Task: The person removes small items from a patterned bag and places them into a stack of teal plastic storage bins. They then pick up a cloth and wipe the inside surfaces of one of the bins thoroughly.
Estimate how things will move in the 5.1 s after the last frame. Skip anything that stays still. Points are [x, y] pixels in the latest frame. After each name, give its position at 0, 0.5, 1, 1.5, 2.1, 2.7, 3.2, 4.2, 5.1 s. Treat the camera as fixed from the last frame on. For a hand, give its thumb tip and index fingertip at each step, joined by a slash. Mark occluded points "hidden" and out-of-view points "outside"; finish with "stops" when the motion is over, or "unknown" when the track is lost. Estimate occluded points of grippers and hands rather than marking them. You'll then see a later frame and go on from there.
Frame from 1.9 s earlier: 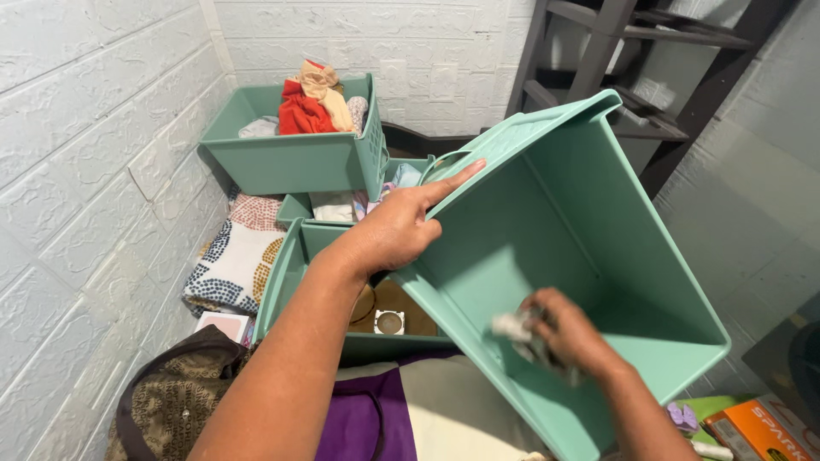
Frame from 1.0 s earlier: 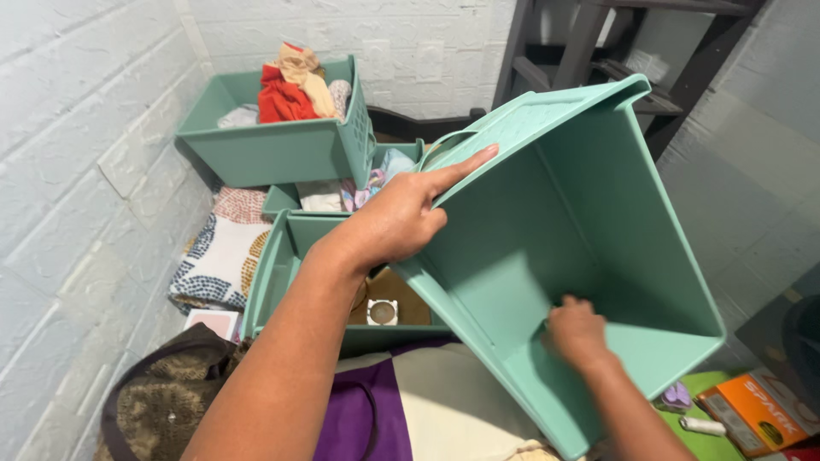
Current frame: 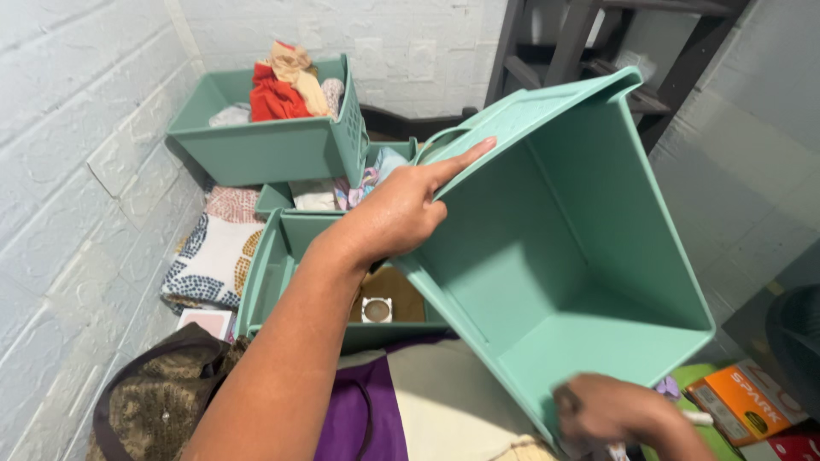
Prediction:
empty teal plastic bin: [556, 256] [560, 254] [557, 259] [548, 257] [461, 299] [445, 310] [451, 317] [453, 307] [454, 301]
off-white wiping cloth: [589, 446] [577, 358] [499, 348] [572, 283] [502, 299] [458, 265] [458, 266] [304, 306] [303, 300]
left hand: [432, 211]/[496, 135] [441, 210]/[505, 135] [426, 222]/[498, 140] [403, 235]/[458, 151] [307, 367]/[296, 283] [297, 400]/[278, 328] [260, 212]/[246, 170] [273, 186]/[305, 215] [263, 188]/[298, 217]
right hand: [570, 428]/[565, 420] [591, 367]/[593, 368] [507, 351]/[506, 358] [579, 291]/[579, 281] [501, 273]/[496, 268] [461, 271]/[463, 240] [460, 284]/[463, 271] [301, 274]/[302, 252] [287, 271]/[281, 257]

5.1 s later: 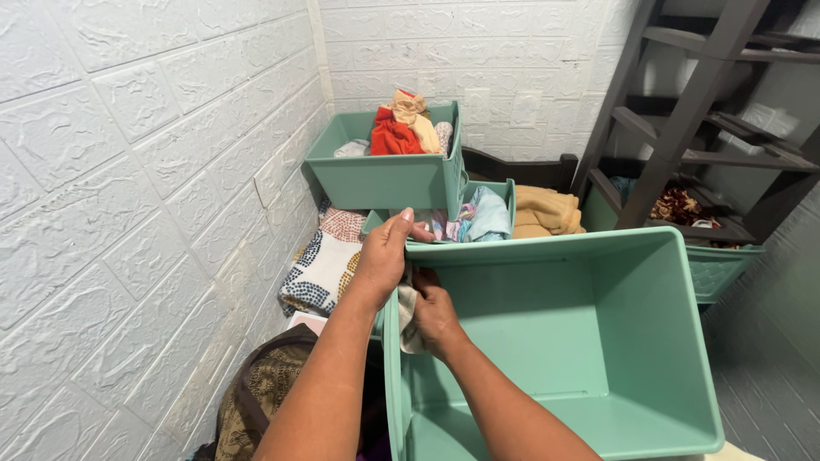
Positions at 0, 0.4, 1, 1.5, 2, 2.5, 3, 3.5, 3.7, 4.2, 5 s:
off-white wiping cloth: [410, 318] [438, 341] [450, 372] [456, 342] [421, 364] [429, 352] [427, 362] [433, 351] [426, 361] [430, 370] [433, 360]
right hand: [401, 288]/[396, 276] [430, 299]/[424, 297] [485, 350]/[472, 339] [474, 283]/[467, 289] [394, 303]/[395, 280] [403, 293]/[398, 277] [405, 311]/[407, 301] [434, 286]/[431, 284] [409, 292]/[405, 282] [399, 297]/[405, 278] [411, 302]/[407, 291]

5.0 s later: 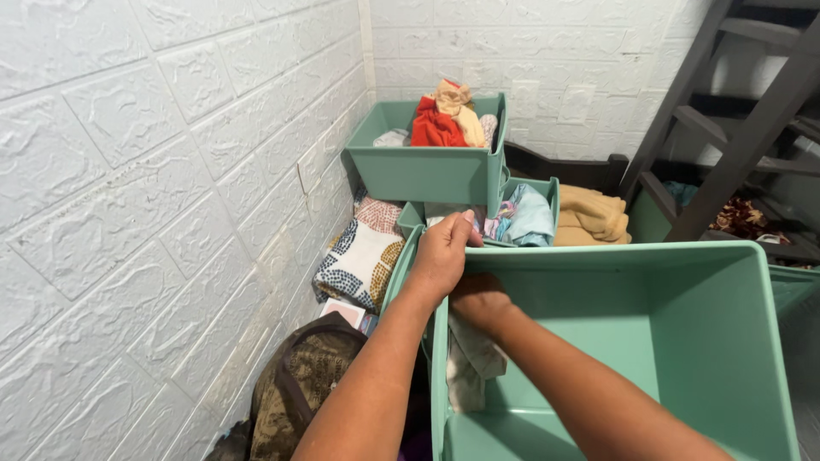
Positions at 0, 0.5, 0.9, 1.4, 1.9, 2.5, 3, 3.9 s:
empty teal plastic bin: [609, 355] [608, 361] [611, 365] [611, 369] [610, 368] [618, 371] [616, 368] [612, 363]
off-white wiping cloth: [470, 359] [474, 377] [469, 376] [472, 372] [480, 374] [489, 374] [487, 385] [557, 390]
right hand: [451, 298]/[447, 287] [465, 335]/[457, 314] [466, 404]/[453, 372] [465, 420]/[453, 422] [469, 422]/[448, 431] [477, 424]/[455, 439] [497, 368]/[492, 367] [506, 336]/[498, 334]

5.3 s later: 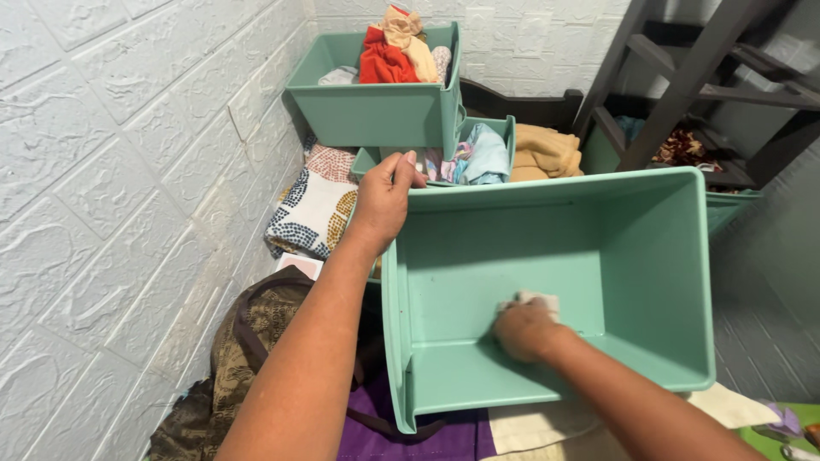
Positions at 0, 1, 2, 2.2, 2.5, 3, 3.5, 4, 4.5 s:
off-white wiping cloth: [533, 309] [516, 268] [501, 290] [504, 287] [507, 291] [441, 301] [491, 278] [513, 286] [528, 281]
right hand: [512, 333]/[510, 333] [495, 270]/[498, 255] [504, 283]/[524, 280] [510, 270]/[522, 268] [493, 229]/[495, 229] [438, 257]/[438, 215] [534, 244]/[544, 227] [561, 236]/[571, 225] [559, 230]/[567, 215]

